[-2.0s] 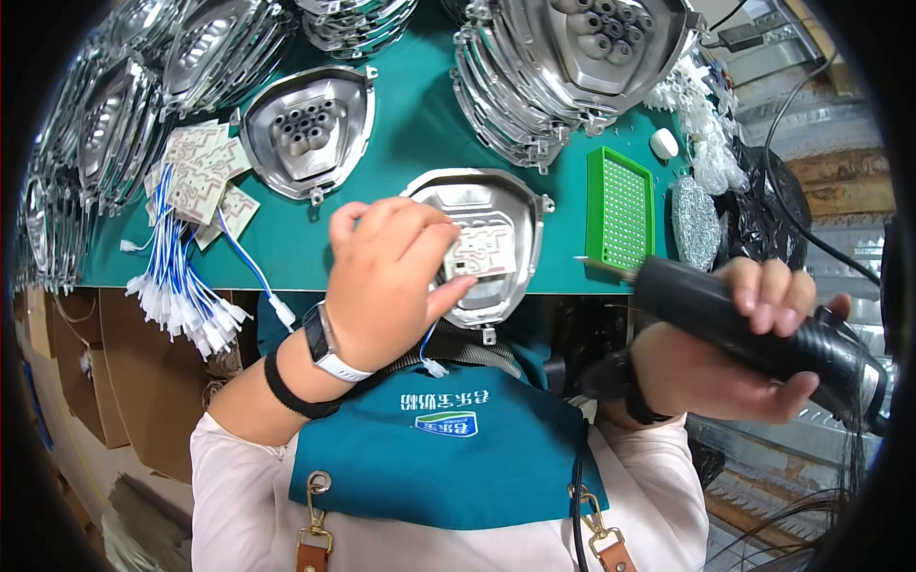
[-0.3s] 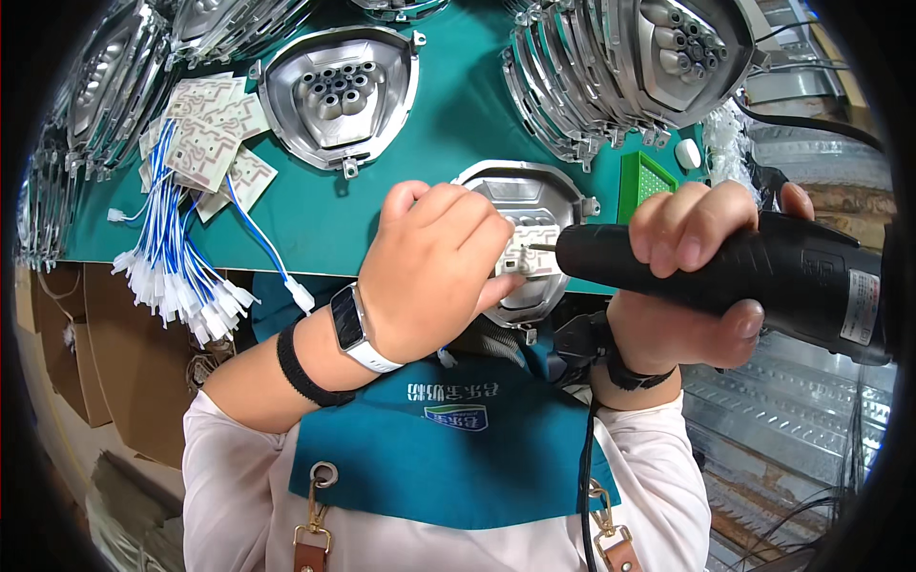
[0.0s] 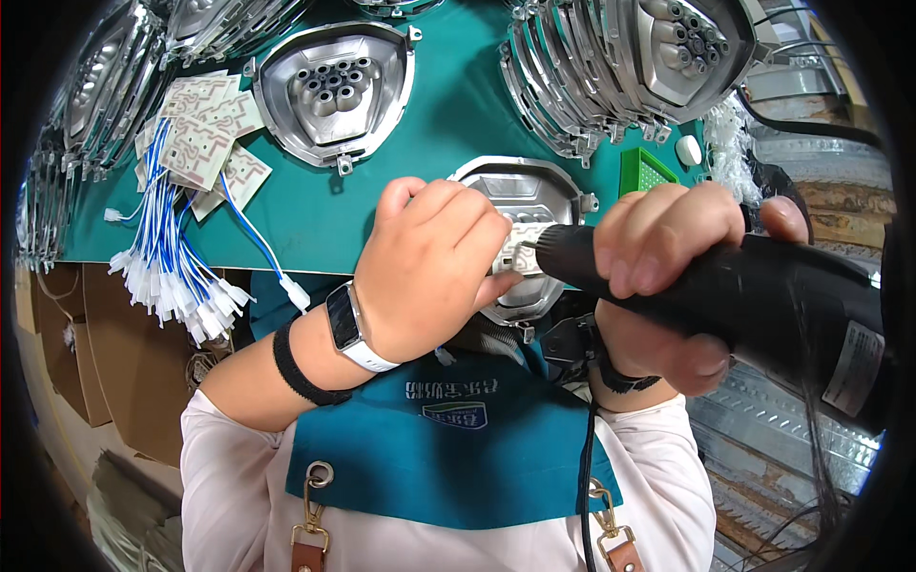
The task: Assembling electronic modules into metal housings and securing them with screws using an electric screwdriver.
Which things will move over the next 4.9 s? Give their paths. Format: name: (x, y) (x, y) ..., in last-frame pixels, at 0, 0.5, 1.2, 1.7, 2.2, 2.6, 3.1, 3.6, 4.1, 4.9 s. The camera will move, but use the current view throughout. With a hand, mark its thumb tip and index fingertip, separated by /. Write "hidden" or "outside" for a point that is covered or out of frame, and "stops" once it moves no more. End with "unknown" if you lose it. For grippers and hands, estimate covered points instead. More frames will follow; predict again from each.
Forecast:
black electric screwdriver: (730, 297) (772, 306) (741, 326) (695, 287) (698, 289) (692, 280) (700, 284) (781, 273) (764, 247) (792, 359)
chrome metal housing: (515, 237) (517, 245) (384, 524) (147, 397) hidden hidden hidden hidden hidden hidden
chrome metal housing: (334, 90) (334, 90) (334, 90) (334, 90) (334, 90) (418, 155) (529, 232) (546, 234) (546, 234) (516, 227)
white circuit board with blue wire: hidden hidden hidden hidden hidden hidden hidden hidden (183, 150) (518, 231)
left hand: (500, 277)/(506, 233) (501, 274)/(502, 237) (322, 527)/(364, 445) (131, 392)/(136, 383) (254, 300)/(234, 267) (461, 262)/(462, 249) (484, 319)/(516, 243) (183, 202)/(218, 134) (168, 205)/(177, 127) (507, 254)/(519, 206)
right hand: (710, 402)/(792, 166) (712, 366)/(758, 144) (752, 340)/(753, 283) (728, 290)/(719, 240) (725, 294)/(719, 246) (721, 289)/(712, 239) (729, 291)/(715, 243) (795, 278)/(797, 230) (771, 244)/(772, 203) (820, 403)/(847, 305)

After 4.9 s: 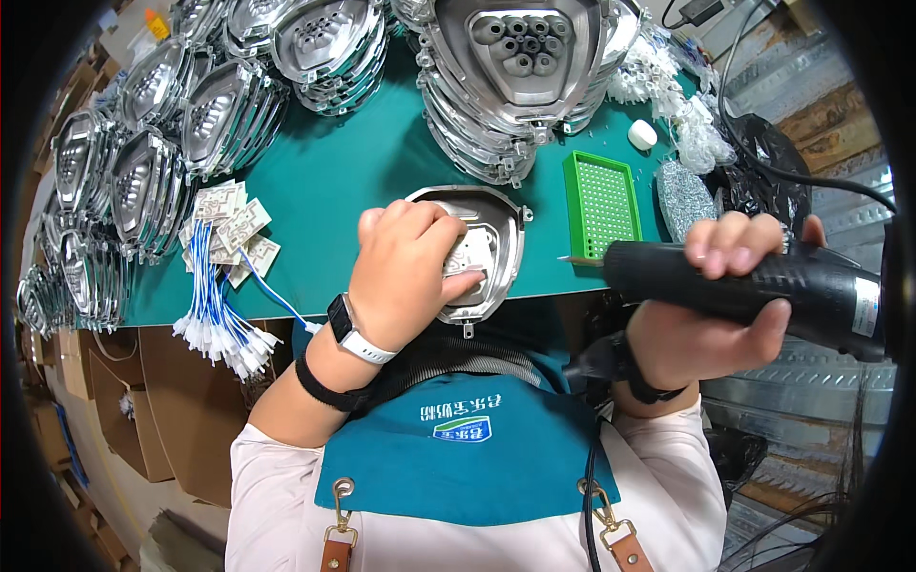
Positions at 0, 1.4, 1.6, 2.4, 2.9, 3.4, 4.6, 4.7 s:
black electric screwdriver: (744, 286) (591, 167) (571, 140) (717, 222) (697, 193) (691, 191) (616, 229) (615, 229)
chrome metal housing: (461, 252) (465, 253) (465, 252) (469, 254) (470, 255) (471, 255) (483, 265) (483, 265)
white circuit board with blue wire: (465, 255) (470, 259) (472, 258) (475, 257) (474, 257) (476, 258) (489, 271) (489, 271)
left hand: (464, 276)/(457, 235) (479, 281)/(469, 244) (476, 281)/(471, 241) (475, 284)/(467, 244) (474, 282)/(465, 246) (474, 284)/(466, 244) (482, 298)/(473, 257) (482, 298)/(473, 257)
right hand: (789, 320)/(807, 199) (506, 213)/(546, 97) (493, 211)/(516, 91) (716, 214)/(741, 166) (679, 211)/(691, 133) (675, 218)/(672, 127) (592, 249)/(640, 118) (587, 249)/(637, 118)

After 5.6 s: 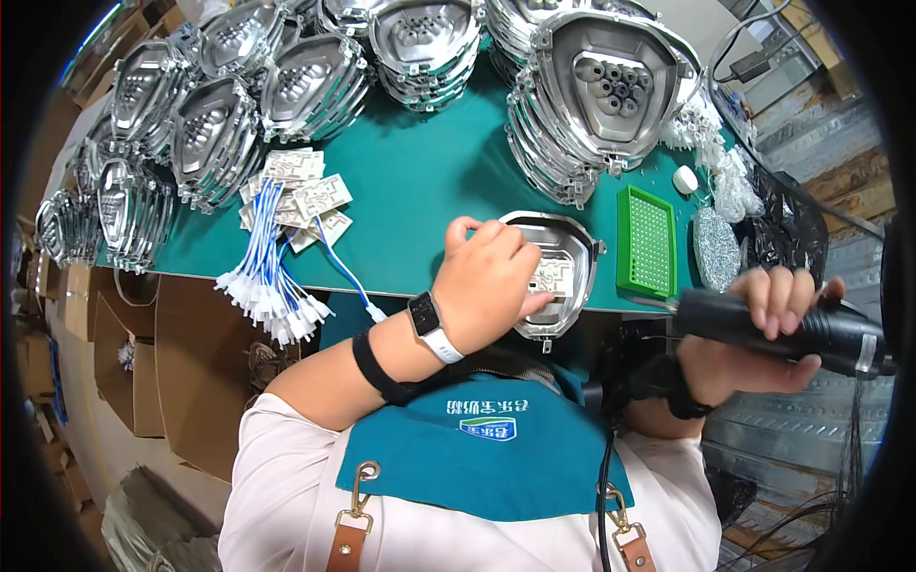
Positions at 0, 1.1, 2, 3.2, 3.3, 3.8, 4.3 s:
black electric screwdriver: (780, 329) (717, 311) stops
chrome metal housing: (544, 275) (231, 420) hidden hidden hidden hidden hidden
left hand: (540, 300)/(536, 262) (211, 408)/(220, 414) (336, 201)/(334, 182) (178, 143)/(201, 148) (183, 146)/(206, 154) (190, 145)/(211, 149) (192, 147)/(205, 149)
right hand: (806, 362)/(821, 259) (740, 308)/(732, 270) stops

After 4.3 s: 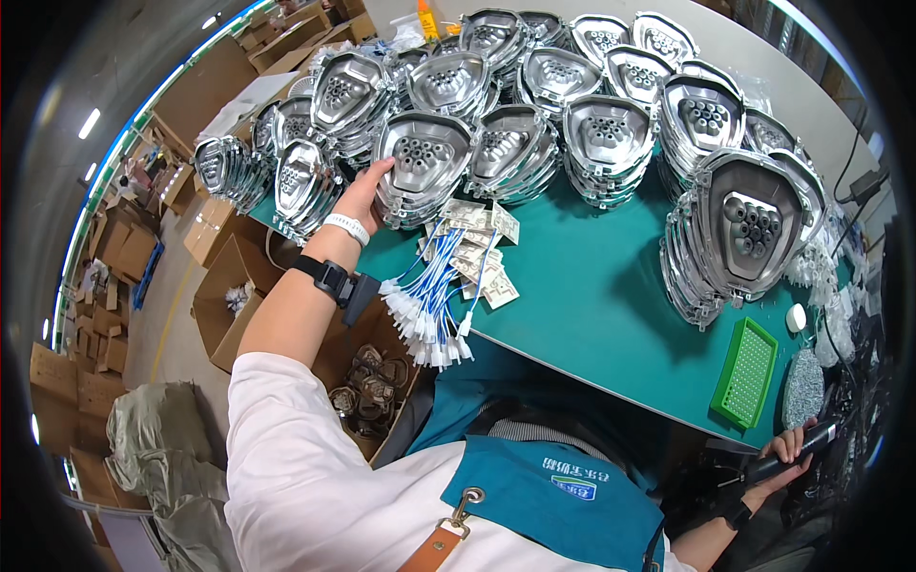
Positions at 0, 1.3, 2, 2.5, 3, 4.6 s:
black electric screwdriver: (787, 453) (784, 455) (744, 411) (723, 397) (710, 384) (710, 400)
stack of chrome housings: (422, 167) (476, 212) (650, 317) stops
left hand: (389, 160)/(398, 165) (371, 219)/(452, 196) (625, 326)/(610, 320) (626, 303)/(612, 243) (623, 270)/(628, 259) (596, 290)/(610, 258)
right hand: (808, 451)/(812, 415) (810, 450)/(814, 416) (725, 427)/(744, 372) (697, 405)/(722, 356) (676, 399)/(698, 364) (671, 426)/(692, 384)

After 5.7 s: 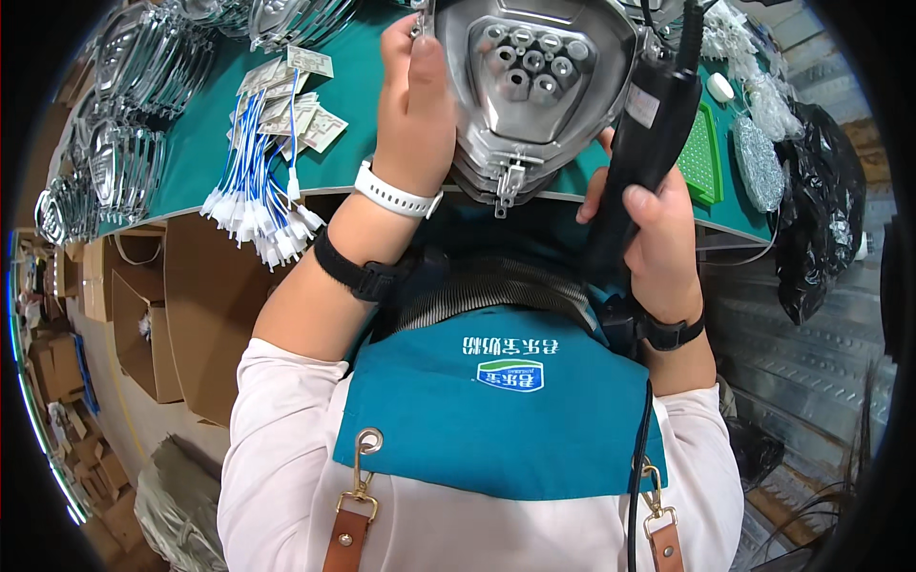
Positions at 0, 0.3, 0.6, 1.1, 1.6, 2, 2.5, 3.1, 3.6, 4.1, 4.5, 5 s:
black electric screwdriver: (644, 154) (647, 172) (667, 166) (710, 193) (716, 190) (735, 197) (686, 181) (756, 214) (789, 231) (783, 232) (774, 230) (774, 231)
stack of chrome housings: (527, 83) (533, 89) (560, 95) (587, 105) (591, 105) (593, 104) (570, 107) (518, 99) (550, 99) (557, 98) (562, 97) (583, 96)
left hand: (400, 34)/(430, 13) (440, 51)/(431, 31) (512, 93)/(456, 37) (551, 241)/(590, 189) (573, 195)/(595, 184) (583, 188)/(598, 182) (574, 199)/(602, 183) (488, 221)/(513, 189) (500, 216)/(520, 185) unknown
right hand: (639, 193)/(603, 133) (644, 205)/(608, 141) (666, 207)/(630, 143) (739, 204)/(701, 125) (741, 198)/(662, 174) (718, 197)/(701, 171) (706, 205)/(661, 137) (769, 253)/(709, 172) (806, 253)/(765, 186) (796, 257)/(761, 197) (788, 254)/(746, 192) (787, 253)/(747, 192)

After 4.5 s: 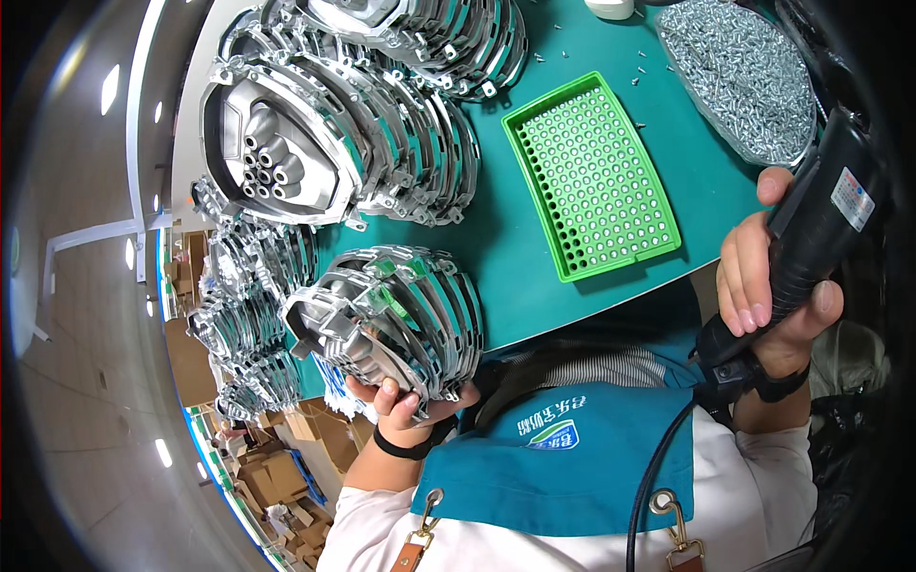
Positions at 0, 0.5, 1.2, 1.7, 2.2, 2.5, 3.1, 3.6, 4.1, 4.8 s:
black electric screwdriver: (801, 236) (803, 236) hidden (612, 84) (471, 76) (620, 132) outside (227, 536) (241, 514) (264, 563)
white circuit board with blue wire: hidden hidden hidden (319, 305) (328, 297) (303, 306) (363, 332) (380, 338) (377, 344) (375, 332)
stack of chrome housings: (386, 326) (386, 328) (344, 340) stops
left hand: (465, 378)/(416, 392) (471, 376)/(433, 382) (419, 431)/(354, 424) (320, 331)/(306, 307) (332, 311)/(322, 288) (313, 327)/(293, 302) (394, 355)/(329, 328) (399, 356)/(347, 324) (377, 348)/(349, 330) (401, 351)/(341, 325)

